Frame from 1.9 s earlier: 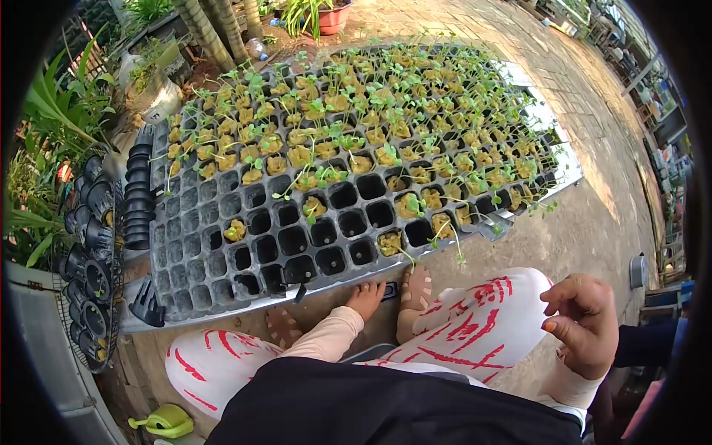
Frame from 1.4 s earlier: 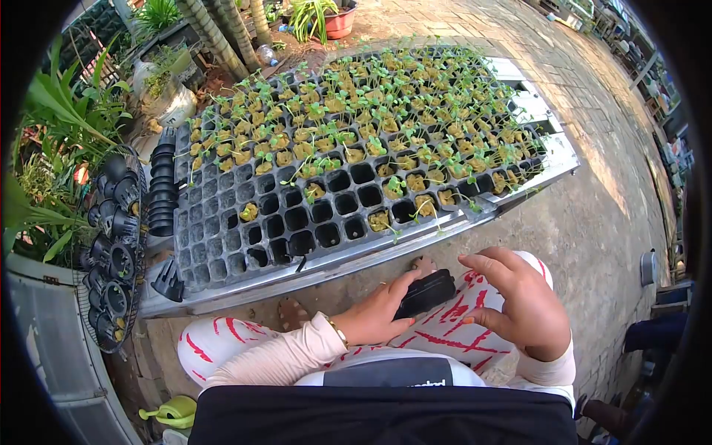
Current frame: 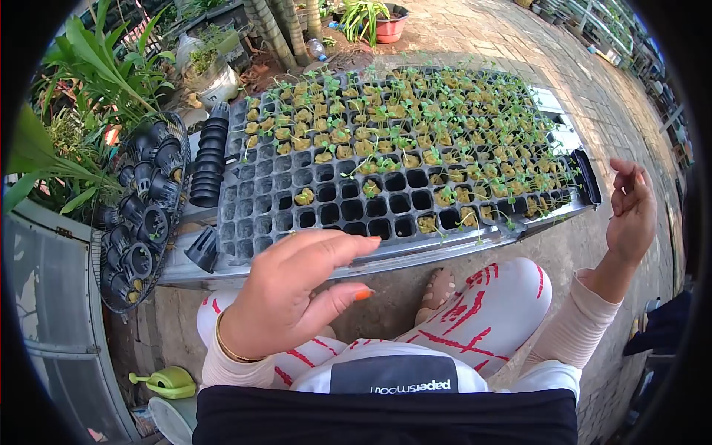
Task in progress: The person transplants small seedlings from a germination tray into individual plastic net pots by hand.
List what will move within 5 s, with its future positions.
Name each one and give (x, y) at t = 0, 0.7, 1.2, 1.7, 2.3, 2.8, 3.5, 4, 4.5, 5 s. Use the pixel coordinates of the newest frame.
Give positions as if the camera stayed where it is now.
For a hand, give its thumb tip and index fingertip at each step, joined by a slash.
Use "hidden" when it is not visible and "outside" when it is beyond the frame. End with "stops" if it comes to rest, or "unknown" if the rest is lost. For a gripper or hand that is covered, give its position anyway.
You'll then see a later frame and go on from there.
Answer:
thin wooden stick: hidden (567, 167) (516, 172) (488, 174) (459, 176) (457, 190) (525, 161) hidden hidden hidden
seedling in a rockwool plug: (446, 197) (446, 197) (446, 197) (446, 197) (443, 197) (439, 198) (425, 169) (395, 176) (382, 173) (411, 146)
left hand: (365, 301)/(371, 253) (383, 245)/(394, 214) (428, 208)/(436, 192) (432, 212)/(439, 192) (434, 212)/(433, 196) (434, 213)/(432, 191) (430, 192)/(420, 159) (401, 211)/(373, 133) (166, 215)/(154, 173) (206, 116)/(198, 109)
right hand: (639, 171)/(621, 164) (537, 164)/(526, 170) (506, 176)/(501, 161) (484, 189)/(472, 172) (472, 183)/(458, 163) (472, 177)/(458, 165) (542, 149)/(524, 149) (422, 212)/(414, 159) (363, 219)/(371, 162) (398, 172)/(407, 126)

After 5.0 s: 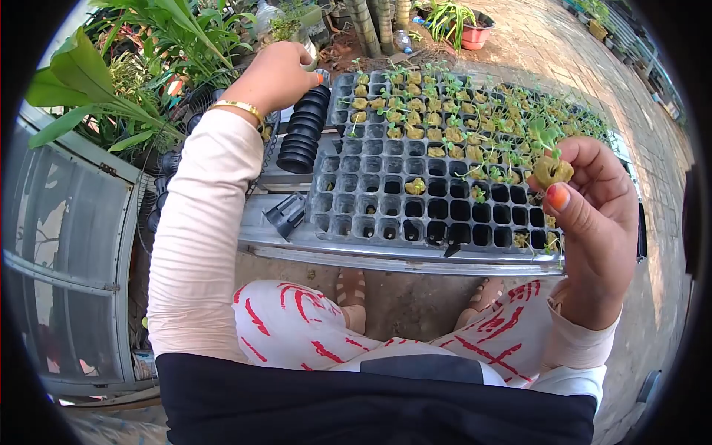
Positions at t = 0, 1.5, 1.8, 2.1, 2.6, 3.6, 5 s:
seedling in a rockwool plug: (551, 170) (565, 161) (562, 160) (563, 165) (562, 162) (551, 140) (513, 174)
black plastic net pot: (322, 80) hidden hidden hidden hidden (365, 63) (408, 181)
left hand: (314, 80)/(304, 71) (337, 72)/(317, 75) (314, 88)/(313, 89) (323, 78)/(303, 81) (320, 74)/(302, 77) (398, 83)/(376, 31) (410, 193)/(419, 140)
right hand: (551, 191)/(551, 152) (562, 175)/(563, 150) (560, 174)/(561, 148) (560, 178)/(562, 152) (559, 176)/(560, 150) (544, 154)/(549, 127) (515, 196)/(523, 157)

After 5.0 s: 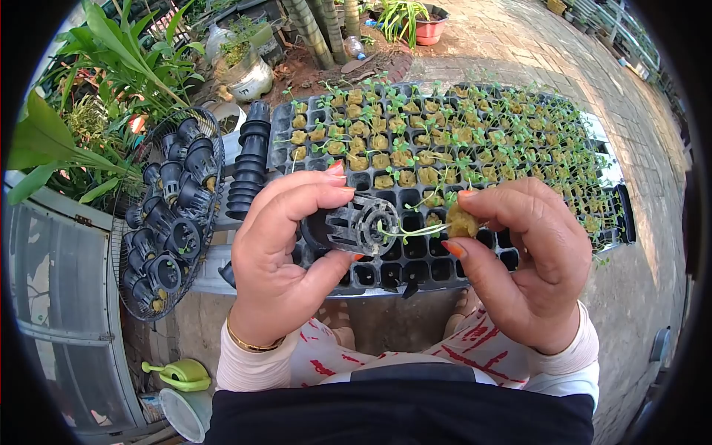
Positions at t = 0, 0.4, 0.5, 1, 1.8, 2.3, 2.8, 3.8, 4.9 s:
seedling in a rockwool plug: (461, 221) (461, 219) (462, 218) (461, 217) (449, 222) (444, 227) (439, 224) (431, 222) (434, 235)
black plastic net pot: (353, 225) (354, 222) (352, 220) (358, 220) (360, 220) (366, 220) (370, 222) (384, 224) (391, 230)
left hand: (349, 247)/(344, 195) (345, 245)/(346, 194) (344, 244)/(346, 193) (350, 243)/(353, 192) (335, 247)/(352, 193) (359, 240)/(362, 193) (359, 241)/(367, 192) (365, 246)/(390, 194) (373, 252)/(396, 202)
right hand: (468, 240)/(472, 200) (470, 237)/(471, 196) (471, 236)/(472, 195) (471, 232)/(473, 194) (463, 235)/(462, 202) (460, 236)/(459, 209) (457, 233)/(452, 209) (450, 237)/(440, 205) (451, 250)/(442, 222)

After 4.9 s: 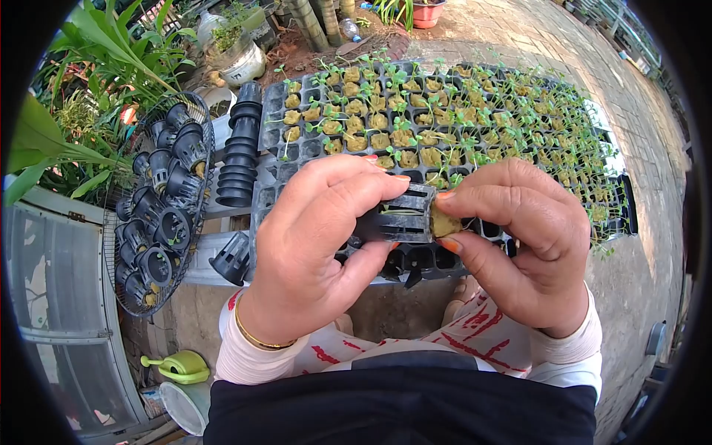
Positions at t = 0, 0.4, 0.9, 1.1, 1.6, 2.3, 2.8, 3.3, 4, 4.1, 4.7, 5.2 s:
seedling in a rockwool plug: (444, 220) (444, 220) (447, 221) (447, 223) (447, 225) (454, 231) (457, 222) (458, 213) (457, 216) (460, 216) (394, 205) (471, 145)
black plastic net pot: (395, 215) (399, 218) (400, 219) (403, 222) (409, 224) (408, 226) (401, 223) (404, 219) (400, 217) (404, 218) (406, 200) (487, 84)
left hand: (375, 239)/(402, 183) (377, 240)/(405, 186) (380, 244)/(408, 188) (380, 247)/(411, 192) (381, 249)/(412, 197) (385, 251)/(416, 195) (392, 253)/(394, 187) (394, 250)/(397, 178) (397, 254)/(397, 167) (411, 258)/(370, 136) (440, 257)/(361, 113) (398, 154)/(428, 129)
right hand: (461, 238)/(453, 206) (467, 231)/(456, 208) (470, 237)/(459, 214) (468, 235)/(465, 215) (469, 235)/(465, 215) (474, 242)/(458, 187) (477, 231)/(461, 186) (477, 236)/(468, 157) (476, 243)/(475, 204) (468, 242)/(468, 207) (436, 254)/(437, 144) (533, 108)/(485, 78)

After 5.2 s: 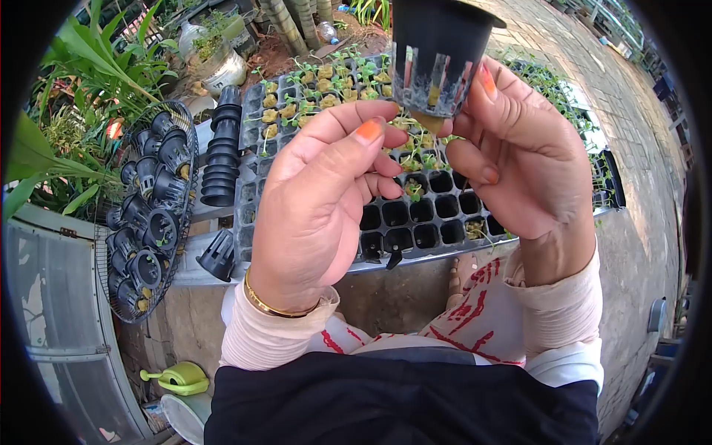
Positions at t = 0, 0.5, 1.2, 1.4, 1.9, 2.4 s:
thin wooden stick: hidden hidden hidden hidden (518, 122) (527, 174)
seedling in a rockwool plug: (429, 115) (416, 139) (420, 143) (421, 153) (363, 150) (395, 195)
black plastic net pot: (438, 56) (415, 77) (419, 84) (420, 96) (370, 154) (398, 191)
left hand: (357, 126)/(389, 106) (350, 143)/(404, 140) (382, 144)/(412, 134) (374, 153)/(403, 131) (413, 208)/(361, 87) (390, 201)/(393, 125)
right hand: (484, 70)/(438, 52) (455, 91)/(401, 72) (462, 99)/(409, 74) (465, 111)/(415, 82) (488, 139)/(429, 85) (624, 300)/(576, 207)

